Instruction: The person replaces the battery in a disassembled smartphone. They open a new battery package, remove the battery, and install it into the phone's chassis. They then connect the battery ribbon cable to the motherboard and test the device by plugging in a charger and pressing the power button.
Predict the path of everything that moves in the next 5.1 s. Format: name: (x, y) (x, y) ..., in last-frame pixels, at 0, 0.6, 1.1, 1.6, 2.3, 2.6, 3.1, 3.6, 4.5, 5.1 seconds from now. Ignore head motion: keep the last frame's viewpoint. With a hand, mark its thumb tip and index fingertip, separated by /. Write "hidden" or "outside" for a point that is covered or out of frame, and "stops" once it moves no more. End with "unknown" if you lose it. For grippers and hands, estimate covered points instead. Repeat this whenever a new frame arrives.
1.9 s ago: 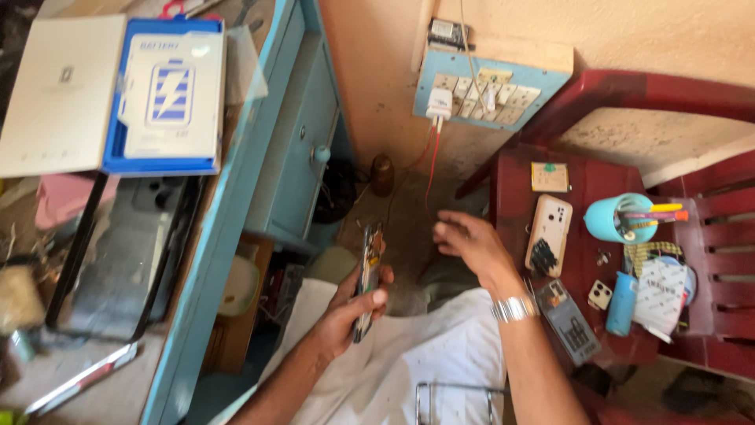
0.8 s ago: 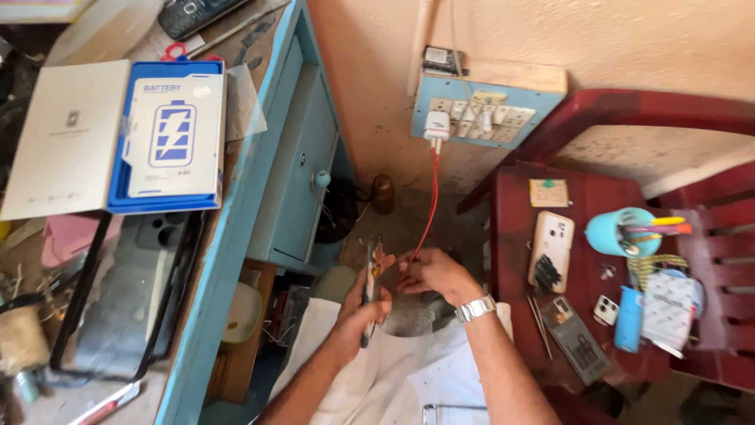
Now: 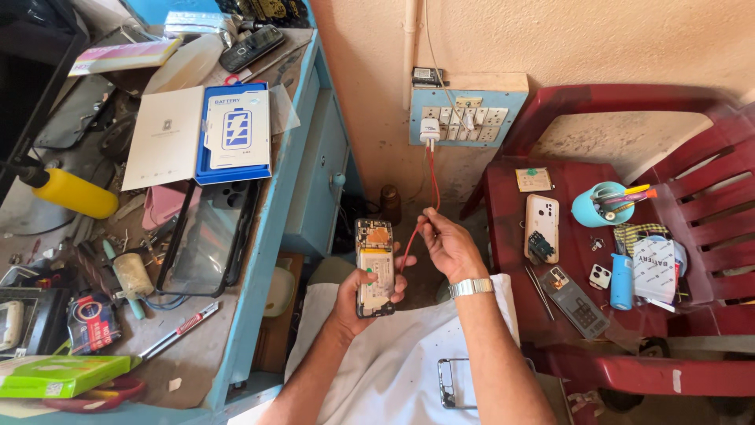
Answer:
opened vivo smartphone: (374, 267) (367, 234) (352, 261) (350, 256) (318, 277) (313, 276) (363, 290) (370, 290) (388, 349) (388, 396)
red charging cable: (425, 220) (448, 213) (403, 199) (401, 193) (365, 223) (352, 225) (396, 243) (410, 241) (424, 288) (416, 310)
black phone inner frame: (467, 384) (467, 384) (467, 384) (467, 384) (488, 403) (505, 407) (581, 284) (568, 302) stops
left hand: (371, 273)/(397, 245) (360, 245)/(395, 213) (341, 276)/(389, 247) (339, 268)/(380, 232) (313, 286)/(341, 244) (309, 286)/(336, 244) (361, 309)/(390, 264) (356, 315)/(406, 264) (403, 367)/(406, 321) (377, 419)/(419, 403)
right hand: (430, 206)/(423, 210) (429, 264)/(419, 264) (409, 318)/(399, 306) (501, 370)/(498, 361) (509, 395)/(521, 378) (536, 393)/(543, 381) (599, 285)/(599, 284) (546, 275)/(553, 284) (492, 368)/(477, 365) (412, 386)/(416, 378)

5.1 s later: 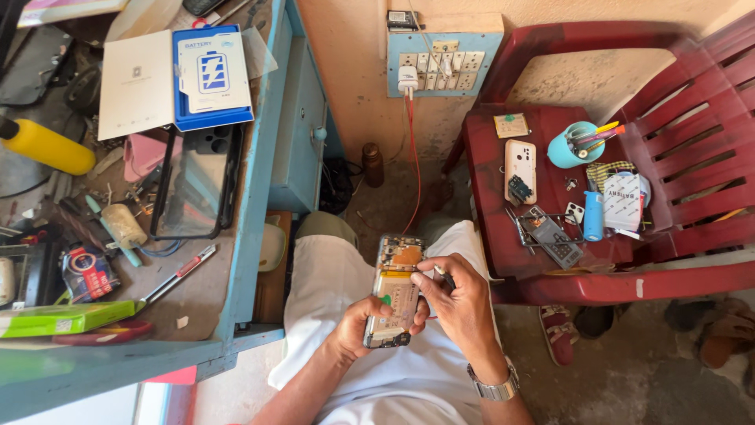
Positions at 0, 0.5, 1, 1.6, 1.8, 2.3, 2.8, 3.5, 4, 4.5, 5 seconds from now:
opened vivo smartphone: (394, 292) (397, 287) (405, 285) (408, 286) (409, 285) (415, 282) stops
red charging cable: (415, 213) (411, 211) (417, 206) (416, 206) (417, 204) (416, 204) (420, 198) stops
left hand: (386, 309)/(421, 297) (391, 307)/(421, 297) (402, 305)/(423, 300) (407, 308)/(423, 300) (406, 307)/(429, 297) (403, 296)/(420, 274) (405, 271)/(413, 260) (402, 279)/(412, 257) stops
right hand: (415, 279)/(418, 274) (421, 273)/(423, 266) (414, 275)/(414, 266) (418, 273)/(421, 266) (419, 276)/(422, 271) (435, 274)/(446, 262) (430, 284)/(430, 285) (427, 289)/(426, 284) stops

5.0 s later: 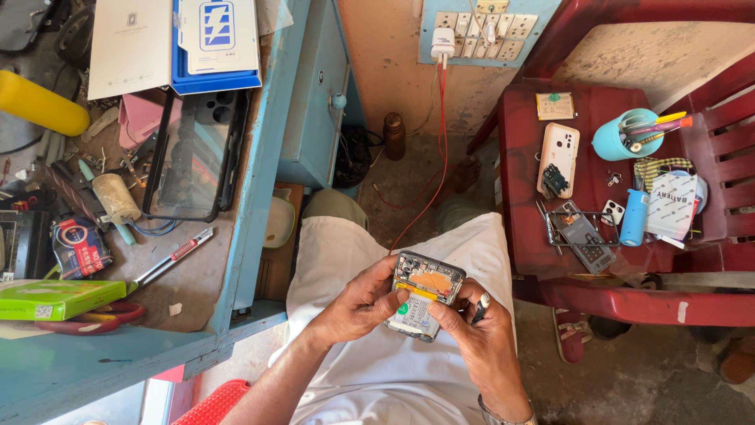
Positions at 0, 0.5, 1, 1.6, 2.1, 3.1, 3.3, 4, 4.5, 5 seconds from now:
left hand: (404, 295)/(418, 262) (403, 296)/(416, 271) (393, 295)/(410, 273) (401, 289)/(413, 272) (401, 287)/(413, 270) (403, 285)/(413, 266) (405, 284)/(415, 265) (406, 286)/(418, 276) (410, 293)/(420, 283) (408, 291)/(415, 284)
right hand: (435, 306)/(436, 296) (432, 305)/(441, 309) (429, 308)/(431, 309) (432, 306)/(433, 305) (427, 305)/(433, 308) (425, 306)/(430, 309) (430, 304)/(432, 306) (440, 297)/(441, 306) (443, 299)/(454, 312) (439, 297)/(445, 310)

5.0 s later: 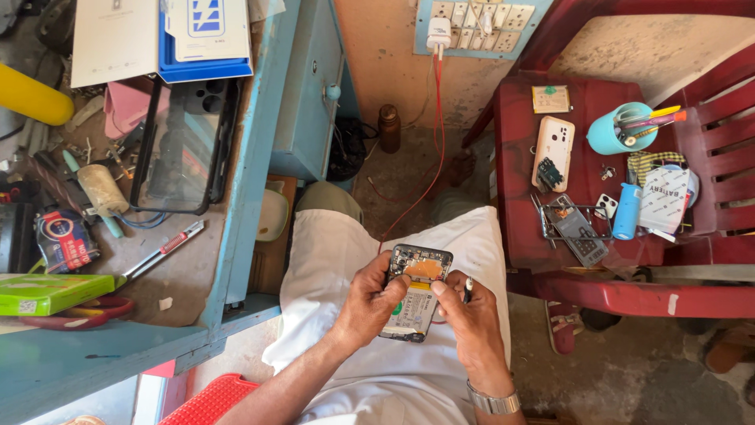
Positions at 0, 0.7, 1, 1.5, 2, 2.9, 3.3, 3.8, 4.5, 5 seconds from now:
opened vivo smartphone: (414, 293) (415, 292) (414, 292) (417, 295) (413, 293) (415, 297) (413, 292) (415, 286) (404, 293) (395, 293)
left hand: (405, 279)/(413, 273) (403, 283)/(412, 274) (402, 284)/(412, 275) (400, 283)/(415, 270) (400, 280)/(413, 270) (409, 283)/(416, 275) (406, 277)/(414, 270) (405, 267)/(416, 245) (386, 274)/(409, 223) (367, 267)/(407, 219)
right hand: (437, 285)/(443, 299) (434, 288)/(443, 304) (433, 290)/(440, 304) (436, 288)/(440, 300) (433, 287)/(434, 296) (436, 286)/(435, 295) (434, 282)/(439, 299) (438, 279)/(427, 287) (425, 287)/(427, 275) (429, 281)/(431, 275)

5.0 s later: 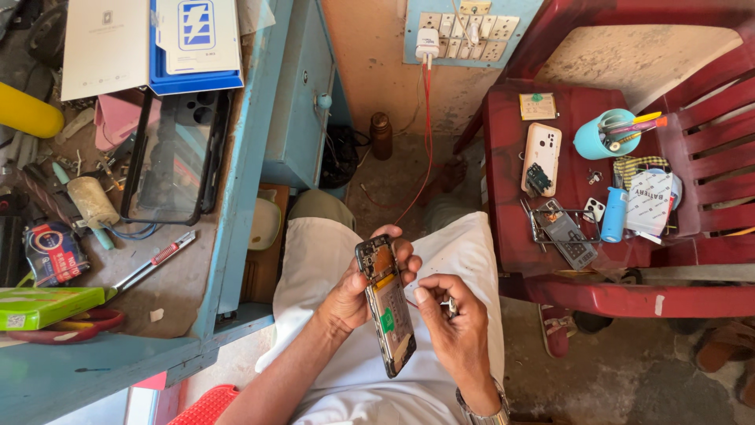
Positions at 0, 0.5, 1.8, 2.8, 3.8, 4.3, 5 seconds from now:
opened vivo smartphone: (386, 305) (397, 302) stops
left hand: (357, 280)/(398, 230) (388, 280)/(406, 235) (419, 288)/(414, 234) stops
right hand: (419, 291)/(421, 285) (407, 299)/(405, 285) (416, 309)/(412, 296) stops

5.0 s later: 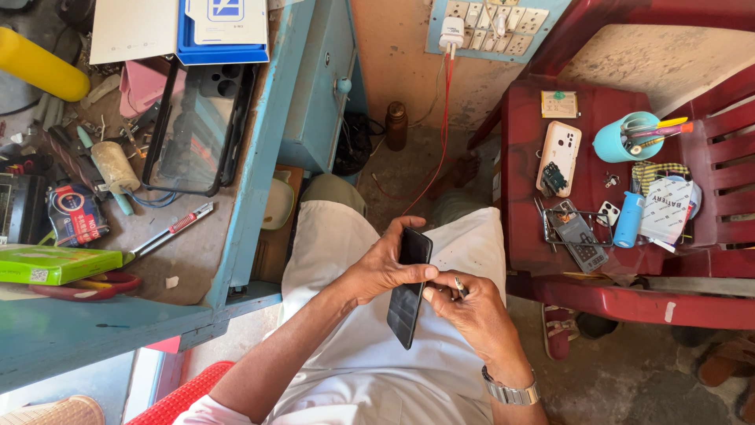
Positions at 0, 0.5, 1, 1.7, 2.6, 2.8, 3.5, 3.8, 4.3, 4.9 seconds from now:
opened vivo smartphone: (409, 288) (410, 290) (411, 290) (422, 261) (433, 251) (435, 247) (432, 265) (424, 250) (429, 229) (433, 226)
red charging cable: (435, 176) (436, 177) (435, 177) (441, 165) (447, 165) (449, 161) (441, 166) (441, 164) (441, 159) (444, 153)
left hand: (432, 274)/(423, 220) (433, 274)/(423, 221) (434, 275)/(423, 222) (452, 246)/(418, 200) (425, 246)/(432, 234) (427, 240)/(433, 237) (437, 253)/(441, 248) (428, 236)/(432, 231) (416, 228)/(425, 230) (421, 226)/(429, 230)
right hand: (427, 295)/(423, 282) (428, 295)/(425, 282) (430, 296)/(427, 284) (438, 298)/(433, 285) (447, 282)/(440, 275) (445, 285)/(439, 279) (475, 232)/(464, 248) (460, 253)/(448, 258) (440, 270)/(436, 265) (445, 266)/(443, 260)

